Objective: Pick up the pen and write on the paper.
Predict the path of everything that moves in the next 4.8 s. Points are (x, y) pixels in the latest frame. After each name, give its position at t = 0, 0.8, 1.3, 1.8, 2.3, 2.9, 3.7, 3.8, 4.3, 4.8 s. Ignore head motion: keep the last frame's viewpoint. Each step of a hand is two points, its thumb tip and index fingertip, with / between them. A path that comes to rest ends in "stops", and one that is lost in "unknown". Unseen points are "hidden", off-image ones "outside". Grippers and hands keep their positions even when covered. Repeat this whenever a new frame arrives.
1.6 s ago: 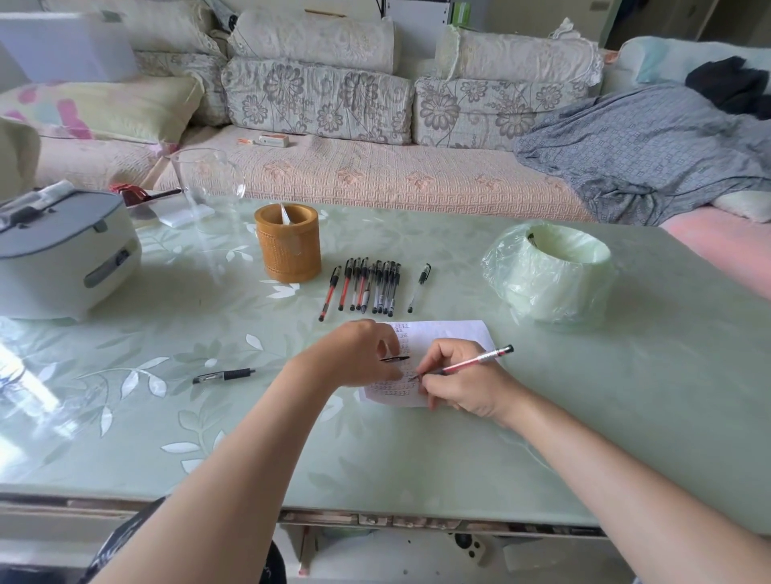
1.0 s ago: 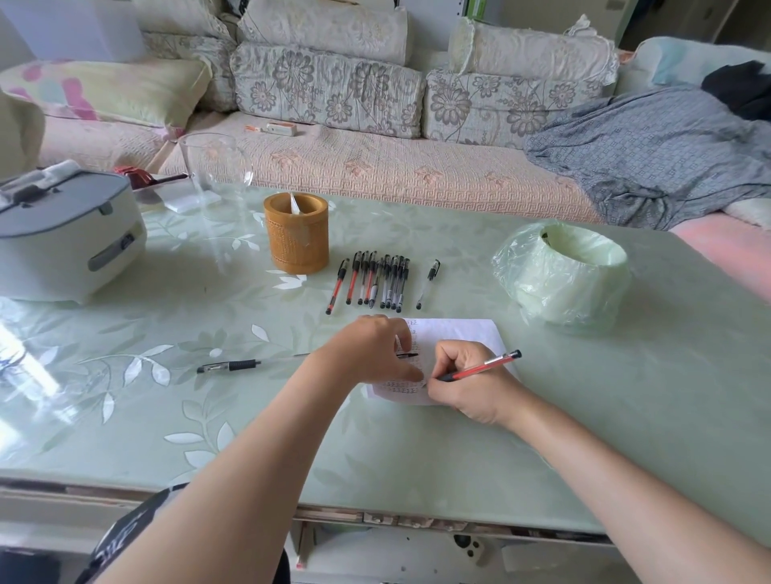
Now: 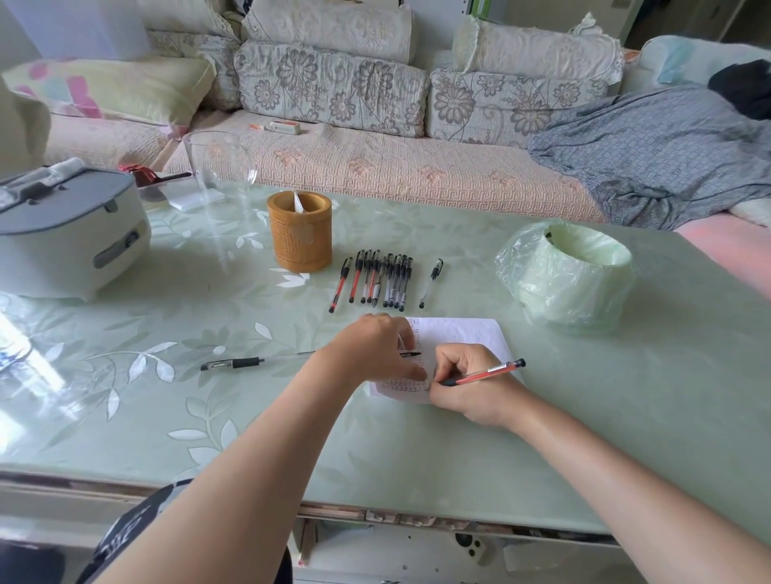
red pen with black grip: (481, 374) (482, 375) (490, 363) (481, 334) (457, 329) (435, 332) (434, 352) (434, 355) (425, 343) (357, 306)
clear pen cap with black clip: (410, 353) (409, 353) (408, 353) (406, 352) (395, 337) (395, 331) (413, 359) (414, 363) (405, 344) (325, 283)
left hand: (425, 375)/(410, 344) (426, 375)/(410, 344) (418, 375)/(409, 345) (393, 345)/(400, 346) (380, 324)/(389, 332) (382, 321)/(392, 326) (416, 351)/(415, 358) (418, 358)/(415, 364) (405, 342)/(399, 352) (309, 296)/(304, 280)
right hand: (433, 391)/(447, 387) (432, 391)/(445, 388) (440, 381)/(454, 379) (457, 334)/(435, 312) (444, 320)/(423, 294) (425, 333)/(417, 326) (395, 362)/(441, 362) (396, 368)/(447, 366) (388, 350)/(418, 354) (386, 328)/(372, 332)

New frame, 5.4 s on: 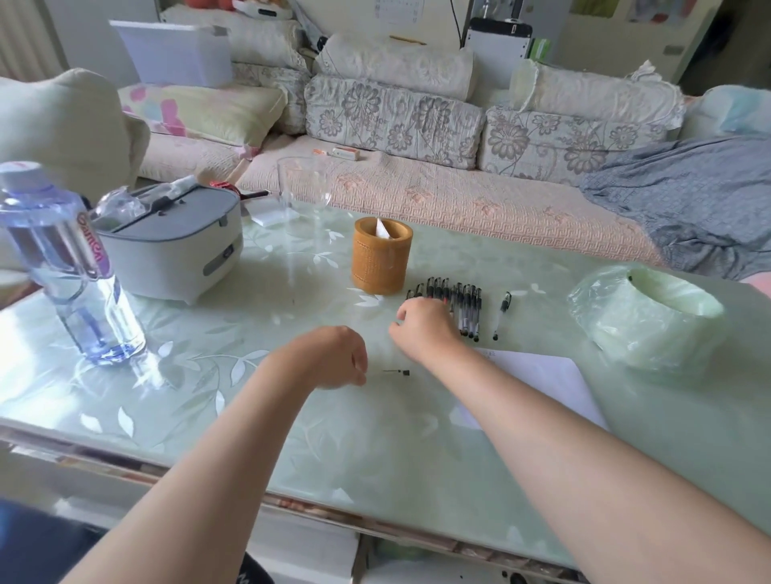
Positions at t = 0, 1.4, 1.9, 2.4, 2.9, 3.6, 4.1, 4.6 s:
clear pen with black grip: (365, 372) (504, 367) (542, 372) (546, 368) (565, 414) (597, 400) (596, 412) (598, 415)
clear pen cap with black clip: hidden (469, 363) (503, 366) (501, 361) (488, 385) (492, 388) stops
left hand: (362, 375)/(364, 371) (472, 374)/(476, 362) (496, 365)/(499, 369) (488, 362)/(490, 363) (469, 382)/(480, 371) (498, 399)/(486, 378) (505, 406)/(486, 380) (505, 406)/(486, 379)
right hand: (401, 325)/(406, 334) (480, 364)/(472, 360) (501, 372)/(499, 379) (499, 364)/(492, 371) (547, 402)/(504, 374) (527, 415)/(536, 412) (522, 420)/(539, 420) (527, 423)/(544, 422)

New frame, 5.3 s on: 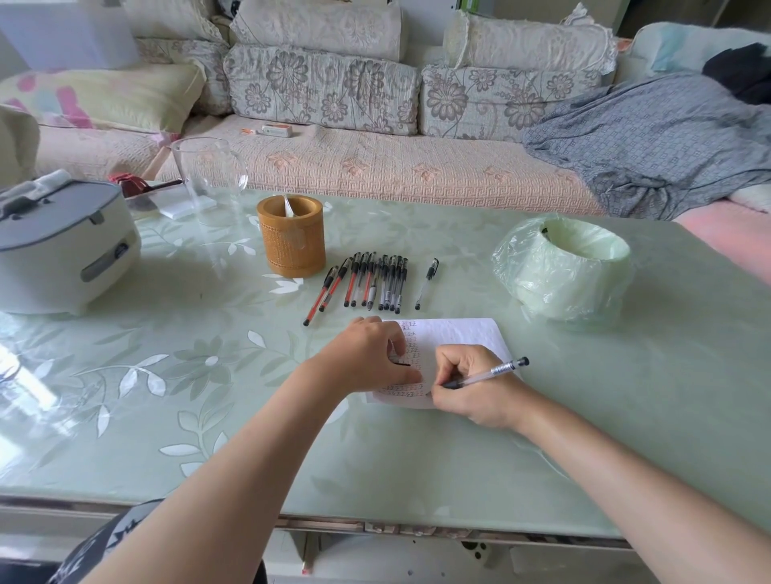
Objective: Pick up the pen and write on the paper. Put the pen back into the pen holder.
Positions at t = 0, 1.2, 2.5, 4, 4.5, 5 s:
clear pen with black grip: (484, 374) (443, 339) (464, 357) (508, 223) hidden hidden
clear pen cap with black clip: (400, 364) (400, 355) (448, 358) hidden hidden hidden
bunch of red pens: (351, 282) (351, 282) (351, 282) (351, 282) (351, 282) (331, 286)
left hand: (418, 377)/(402, 353) (388, 353)/(396, 348) (450, 360)/(440, 358) (456, 342)/(448, 309) (314, 301)/(318, 285) (283, 304)/(289, 305)
right hand: (435, 393)/(450, 389) (442, 342)/(433, 318) (429, 368)/(468, 368) (502, 229)/(492, 227) (378, 288)/(368, 293) (362, 284)/(375, 285)

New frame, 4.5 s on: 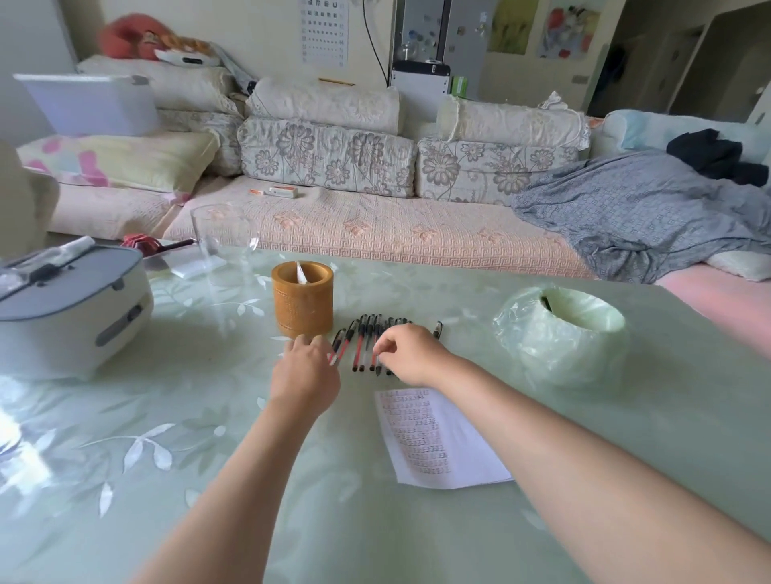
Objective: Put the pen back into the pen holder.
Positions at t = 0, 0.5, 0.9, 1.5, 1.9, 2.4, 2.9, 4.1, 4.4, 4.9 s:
bunch of red pens: (358, 344) (338, 349) (342, 346) (339, 348) (331, 345) (344, 350) (314, 329) (321, 343) (314, 352) (313, 355)
left hand: (323, 366)/(327, 349) (292, 369)/(298, 370) (327, 358)/(314, 358) (305, 377)/(301, 365) (312, 369)/(302, 360) (293, 377)/(292, 368) (307, 337)/(322, 337) (276, 325)/(283, 307) (307, 311)/(322, 295) (321, 320)/(325, 304)
right hand: (386, 354)/(376, 358) (369, 348)/(382, 349) (376, 350)/(382, 351) (353, 335)/(365, 343) (343, 350)/(349, 352) (361, 346)/(368, 358) (321, 349)/(327, 369) (304, 320)/(299, 314) (290, 333)/(288, 332) (296, 337)/(294, 340)

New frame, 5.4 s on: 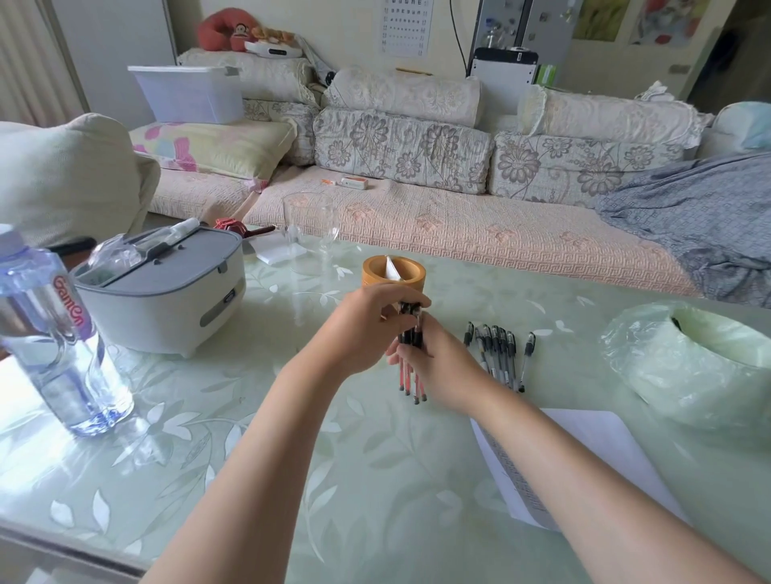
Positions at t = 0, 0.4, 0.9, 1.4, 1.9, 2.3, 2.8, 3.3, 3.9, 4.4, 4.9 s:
bunch of red pens: (411, 354) (414, 327) (399, 226) (383, 257) (384, 265) stops
bunch of black pens: (488, 352) (488, 352) (488, 352) (488, 352) (488, 352) (488, 352) (502, 347) (492, 345) (474, 357) (463, 367) (450, 327)
left hand: (407, 317)/(427, 304) (377, 278)/(390, 255) (387, 294)/(368, 259) (384, 296)/(366, 260) (390, 300)/(382, 262) (379, 303)/(359, 284) (462, 360)/(469, 347) (441, 348)/(456, 335) (451, 365)/(467, 328) (434, 368)/(435, 358) (446, 304)/(455, 283)
right hand: (404, 341)/(396, 332) (409, 316)/(401, 305) (399, 218)/(397, 212) (374, 259)/(386, 253) (382, 277)/(390, 255) (411, 281)/(420, 252) (483, 361)/(500, 351) (468, 362)/(495, 345) (491, 375)/(469, 345) (480, 373)/(454, 356) (449, 349)/(432, 342)

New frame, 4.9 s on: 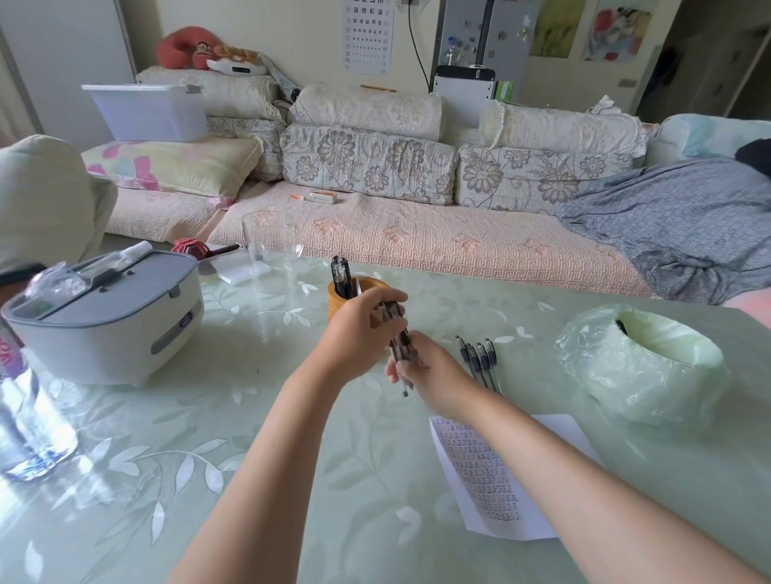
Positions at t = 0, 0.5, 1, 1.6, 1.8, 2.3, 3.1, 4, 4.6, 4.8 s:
bunch of black pens: (399, 343) (395, 357) (404, 281) (379, 265) (377, 278) (364, 282) stops
bunch of black pens: (483, 365) (483, 365) hidden hidden hidden hidden (453, 368) (419, 381) (416, 352) (415, 353)
left hand: (400, 319)/(408, 298) (396, 326)/(410, 310) (342, 300)/(342, 279) (346, 317)/(339, 287) (347, 319)/(339, 287) (357, 316)/(355, 297) (429, 379)/(428, 342) (409, 386)/(404, 365) (416, 322)/(426, 309) (424, 321)/(430, 299)
right hand: (407, 362)/(390, 357) (387, 349)/(378, 343) (402, 277)/(391, 264) (374, 271)/(376, 270) (372, 279)/(385, 283) (388, 305)/(397, 282) (463, 380)/(449, 357) (444, 385)/(423, 373) (397, 351)/(393, 337) (396, 346)/(395, 332)

